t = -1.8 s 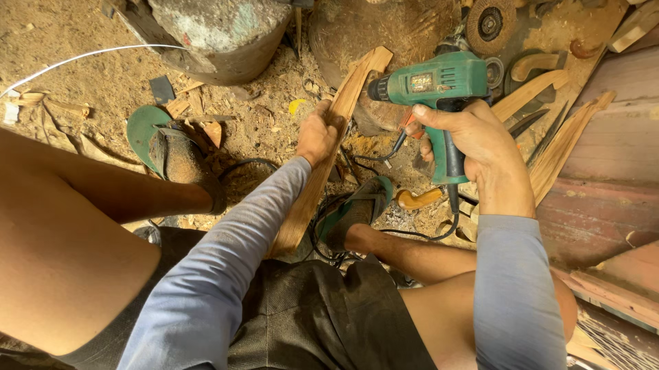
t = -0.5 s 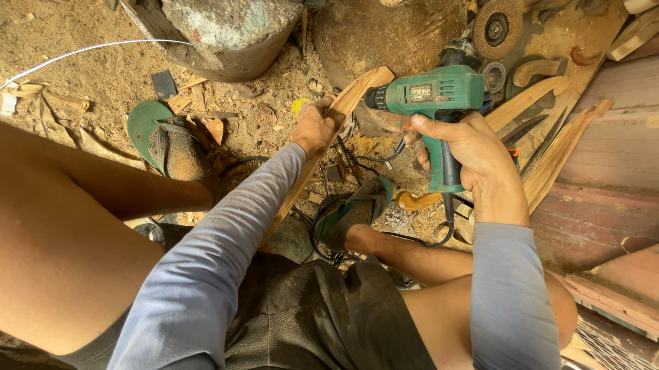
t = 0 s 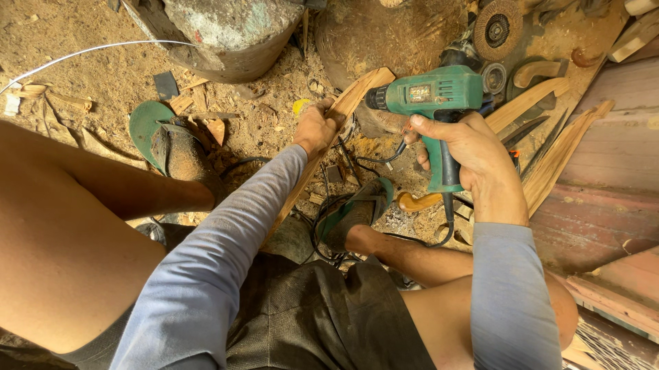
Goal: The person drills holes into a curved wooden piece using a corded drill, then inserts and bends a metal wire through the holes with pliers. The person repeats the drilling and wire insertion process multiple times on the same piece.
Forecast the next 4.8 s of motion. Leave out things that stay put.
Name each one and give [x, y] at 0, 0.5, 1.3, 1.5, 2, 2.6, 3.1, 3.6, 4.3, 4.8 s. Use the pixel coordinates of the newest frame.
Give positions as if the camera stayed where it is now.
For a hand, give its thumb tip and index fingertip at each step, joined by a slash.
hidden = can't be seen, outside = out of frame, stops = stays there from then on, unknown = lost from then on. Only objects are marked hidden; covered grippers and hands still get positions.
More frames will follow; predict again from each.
green corded drill: [437, 95] [436, 90] [440, 87] [440, 87] [434, 85] [429, 77] [422, 79] [433, 84] [559, 123] outside
curved hollowed wooden sheath half: [313, 159] [313, 160] [314, 159] [313, 160] [314, 159] [316, 157] [318, 156] [336, 120] [299, 161] [360, 134]
left hand: [340, 119]/[330, 101] [339, 120]/[332, 101] [340, 118]/[333, 102] [338, 118]/[331, 102] [336, 117]/[330, 100] [329, 122]/[328, 101] [339, 117]/[333, 98] [334, 120]/[331, 99] [330, 123]/[321, 100] [385, 113]/[377, 115]
right hand: [415, 120]/[409, 119] [413, 116]/[410, 113] [419, 113]/[417, 113] [420, 112]/[417, 113] [410, 114]/[411, 115] [405, 109]/[409, 111] [399, 111]/[404, 111] [410, 110]/[410, 110] [529, 130]/[522, 121] outside

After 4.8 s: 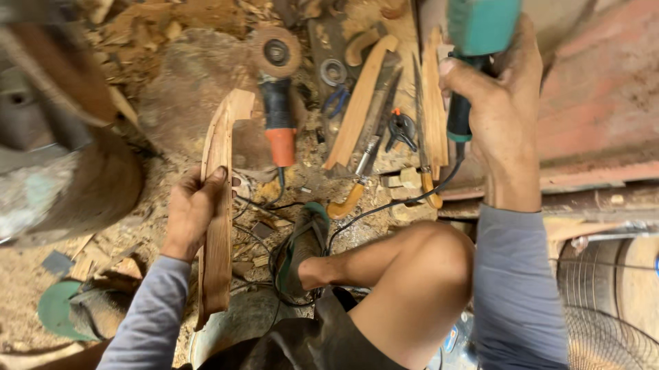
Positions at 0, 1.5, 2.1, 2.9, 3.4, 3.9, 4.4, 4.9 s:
green corded drill: [478, 36] [382, 154] stops
curved hollowed wooden sheath half: [217, 200] [225, 197] [216, 166] outside hidden hidden hidden hidden
curved wooden sheath half with carved ridge: [358, 105] [379, 91] [370, 98] outside hidden outside hidden hidden
left hand: [221, 172]/[224, 174] [216, 234]/[234, 233] [195, 246]/[216, 228] outside/[71, 227] unknown
right hand: [441, 70]/[477, 27] [338, 159]/[356, 144] [330, 172]/[328, 157] [404, 185]/[444, 98] [141, 279]/[114, 244] [102, 289]/[109, 270] outside [198, 267]/[95, 195]

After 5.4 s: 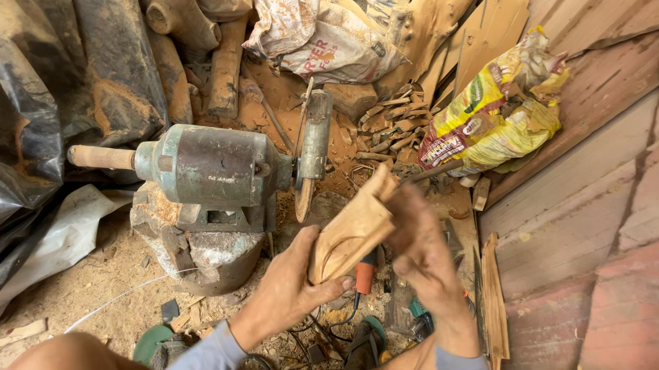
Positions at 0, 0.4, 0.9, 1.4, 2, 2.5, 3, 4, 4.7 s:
curved hollowed wooden sheath half: [355, 234] [361, 263] [359, 269] [346, 277] [363, 309] [358, 308] [255, 202] [195, 211] [169, 190]
curved wooden sheath half with carved ridge: [345, 231] [355, 261] [352, 268] [341, 277] [359, 309] [354, 308] [267, 201] [213, 205] [188, 183]
left hand: [351, 287]/[326, 239] [363, 316]/[330, 266] [364, 317]/[332, 278] [355, 311]/[317, 276] [337, 303]/[371, 326] [357, 335]/[353, 290] [250, 170]/[196, 125] [119, 148]/[80, 131] [113, 148]/[76, 128]
right hand: [377, 253]/[397, 184] [378, 272]/[367, 224] [378, 285]/[368, 230] [369, 294]/[357, 245] [409, 266]/[401, 244] [402, 266]/[393, 241] [396, 265]/[377, 229] [330, 307]/[345, 292] [332, 310]/[342, 292]

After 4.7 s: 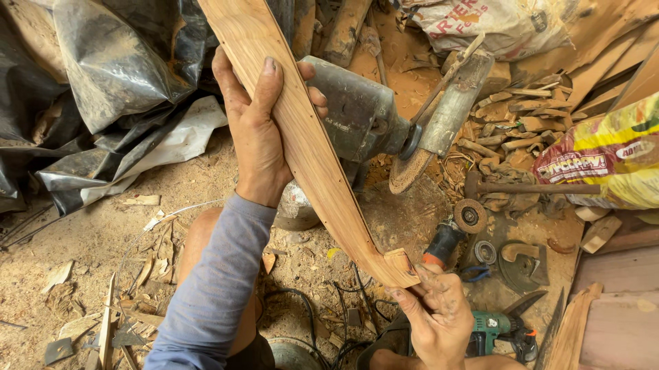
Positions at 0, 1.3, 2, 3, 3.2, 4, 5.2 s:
curved hollowed wooden sheath half: [295, 123] [397, 237] [426, 289] [444, 297] [451, 299] [447, 301] [300, 152]
curved wooden sheath half with carved ridge: [314, 121] [389, 231] [421, 287] [440, 294] [446, 296] [441, 298] [309, 150]
left hand: [269, 65]/[236, 37] [362, 288]/[375, 202] [340, 309]/[362, 261] [376, 277]/[396, 289] [385, 280]/[406, 295] [377, 309]/[387, 283] [254, 65]/[225, 54]
right hand: [401, 293]/[418, 280] [499, 275]/[544, 197] [541, 323]/[567, 273] [585, 329]/[536, 228] [596, 337]/[564, 234] [581, 324]/[547, 238] [379, 274]/[415, 240]

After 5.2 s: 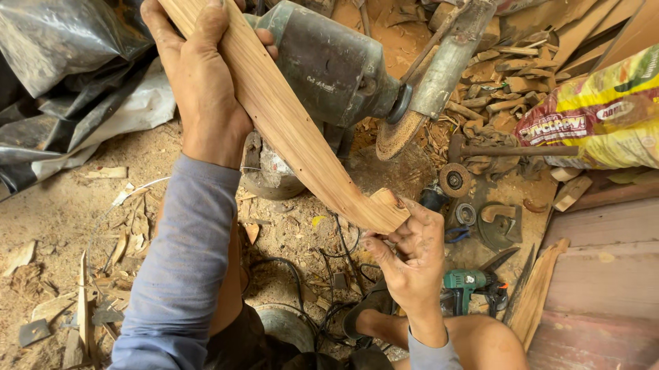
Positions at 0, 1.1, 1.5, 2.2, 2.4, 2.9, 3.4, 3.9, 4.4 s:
curved hollowed wooden sheath half: [278, 108] [267, 88] [267, 100] [296, 91] [319, 78] [420, 195] [389, 216] [372, 233] [370, 225]
curved wooden sheath half with carved ridge: [288, 106] [283, 87] [283, 96] [282, 93] [317, 78] [418, 190] [388, 213] [369, 230] [368, 222]
left hand: outside outside outside [243, 20]/outside [327, 106]/[314, 42] [408, 229]/[410, 218] [372, 230]/[362, 236] [365, 227]/[368, 244] [361, 223]/[362, 238]
right hand: [368, 239]/[405, 203] [364, 251]/[377, 217] [339, 260]/[352, 236] [329, 259]/[336, 250] [340, 257]/[342, 217] [376, 244]/[375, 234] [343, 255]/[340, 252] [377, 272]/[378, 266] [370, 272]/[370, 267]

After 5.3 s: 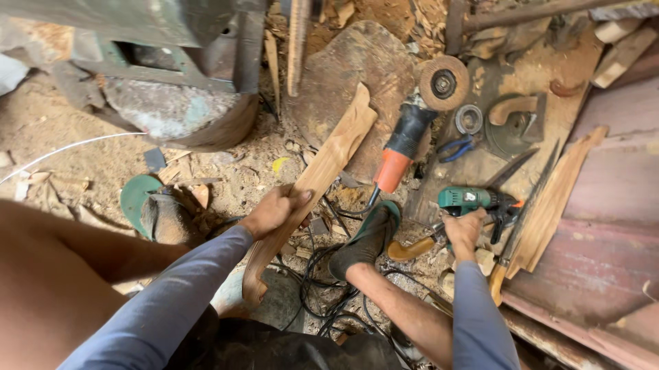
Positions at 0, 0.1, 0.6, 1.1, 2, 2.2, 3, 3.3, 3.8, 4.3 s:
green corded drill: [463, 200] [476, 199] [455, 213] [356, 211] [385, 163] [387, 153] [373, 140] [367, 141] [365, 138] [363, 137]
curved hollowed wooden sheath half: [311, 190] [314, 188] [316, 182] [321, 174] [312, 187] [313, 186] [305, 206] [307, 207] [315, 204] [316, 203]
curved wooden sheath half with carved ridge: [309, 187] [312, 185] [314, 180] [319, 172] [311, 184] [312, 183] [303, 204] [305, 204] [313, 202] [314, 200]
left hand: [308, 194]/[306, 198] [309, 193]/[306, 197] [312, 187]/[312, 184] [314, 185]/[314, 183] [311, 189]/[308, 187] [311, 192]/[310, 190] [299, 213]/[296, 205] [301, 214]/[303, 209] [309, 213]/[308, 209] [309, 213]/[311, 208]
right hand: [445, 215]/[474, 210] [460, 212]/[472, 204] [433, 240]/[446, 208] [359, 242]/[358, 229] [385, 195]/[388, 178] [387, 186]/[389, 167] [378, 174]/[380, 158] [374, 174]/[373, 156] [373, 173]/[373, 154] [372, 169]/[372, 152]

